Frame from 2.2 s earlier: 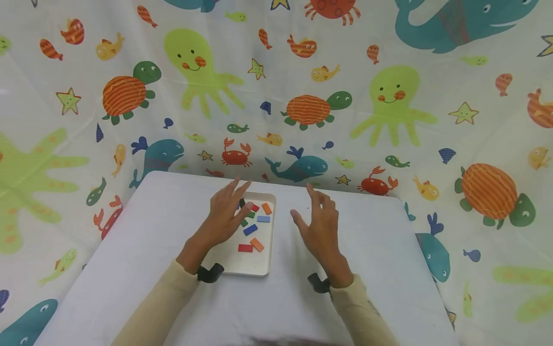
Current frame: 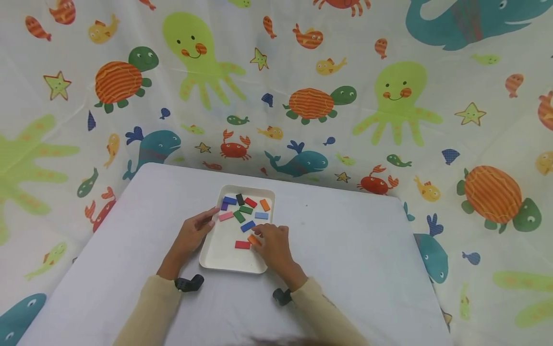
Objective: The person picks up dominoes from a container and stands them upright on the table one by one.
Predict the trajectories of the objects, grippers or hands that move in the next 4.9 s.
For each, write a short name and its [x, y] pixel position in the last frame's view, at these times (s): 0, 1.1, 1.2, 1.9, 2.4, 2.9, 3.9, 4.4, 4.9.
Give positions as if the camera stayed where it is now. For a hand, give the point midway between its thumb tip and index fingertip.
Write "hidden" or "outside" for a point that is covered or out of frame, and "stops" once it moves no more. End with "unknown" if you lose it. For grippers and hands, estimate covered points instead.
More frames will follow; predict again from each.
orange domino: [254, 240] [250, 238] [250, 236] [264, 217] [273, 208] [281, 203] stops
right hand: [245, 237] [243, 236] [243, 235] [256, 216] [268, 208] [276, 205] [278, 206] [278, 204] [272, 198]

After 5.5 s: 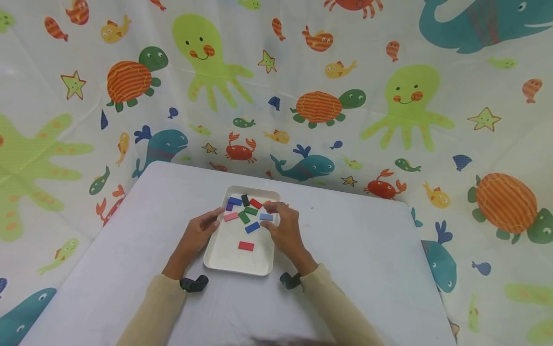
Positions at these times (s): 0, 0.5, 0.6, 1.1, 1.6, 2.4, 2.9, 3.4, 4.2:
red domino: [246, 246] [246, 246] [246, 246] [246, 246] [246, 246] [244, 244] [245, 238] [251, 229] [263, 219]
right hand: [257, 215] [244, 226] [242, 229] [236, 236] [235, 242] [236, 243] [237, 238] [243, 230] [254, 220]

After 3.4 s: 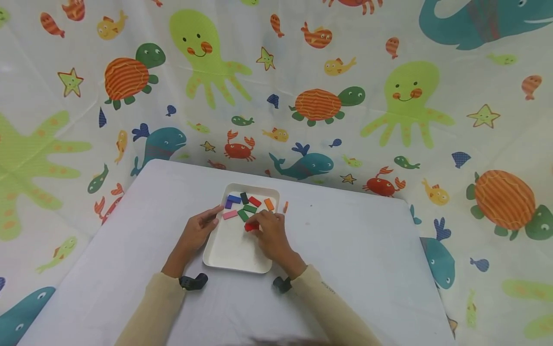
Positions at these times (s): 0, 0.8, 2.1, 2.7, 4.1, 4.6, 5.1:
red domino: [251, 227] [262, 217] [273, 209] [280, 206] [291, 203] stops
right hand: [243, 227] [253, 217] [266, 209] [272, 205] [285, 202] stops

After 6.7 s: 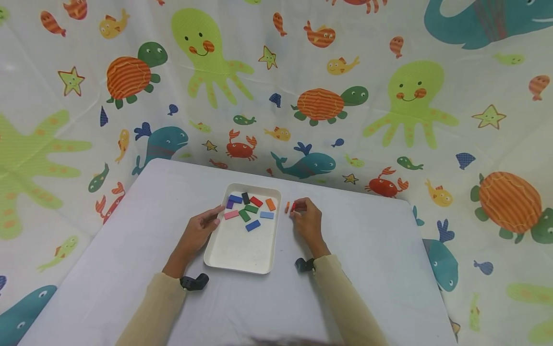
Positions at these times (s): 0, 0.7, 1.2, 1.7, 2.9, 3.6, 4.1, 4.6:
right hand: [288, 207] [288, 205] [288, 203] [287, 200] [273, 202] [269, 203] [266, 205] [263, 207]

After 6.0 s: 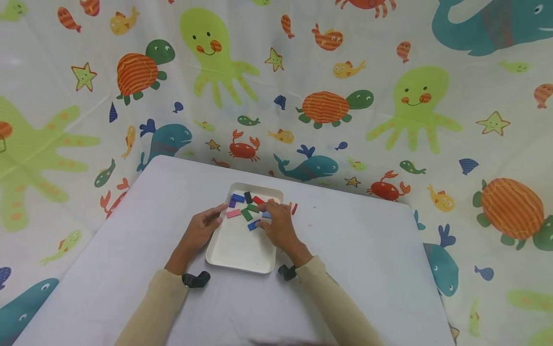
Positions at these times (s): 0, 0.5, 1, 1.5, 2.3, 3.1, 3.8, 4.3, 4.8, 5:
blue domino: [254, 226] [254, 226] [254, 225] [254, 225] [255, 229] [254, 227] [256, 223] [261, 217] [268, 211] [271, 209]
right hand: [250, 216] [247, 220] [246, 224] [245, 225] [247, 230] [245, 227] [248, 223] [253, 217] [259, 211] [263, 209]

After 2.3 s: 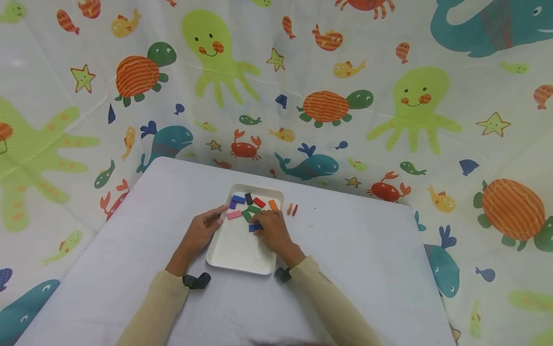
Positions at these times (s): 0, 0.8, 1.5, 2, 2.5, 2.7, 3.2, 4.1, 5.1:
blue domino: [255, 227] [254, 225] [256, 221] [261, 215] [268, 210] [270, 208] [277, 203] [290, 201] [304, 200]
right hand: [246, 228] [245, 225] [248, 221] [253, 215] [259, 210] [263, 207] [271, 203] [284, 200] [299, 200]

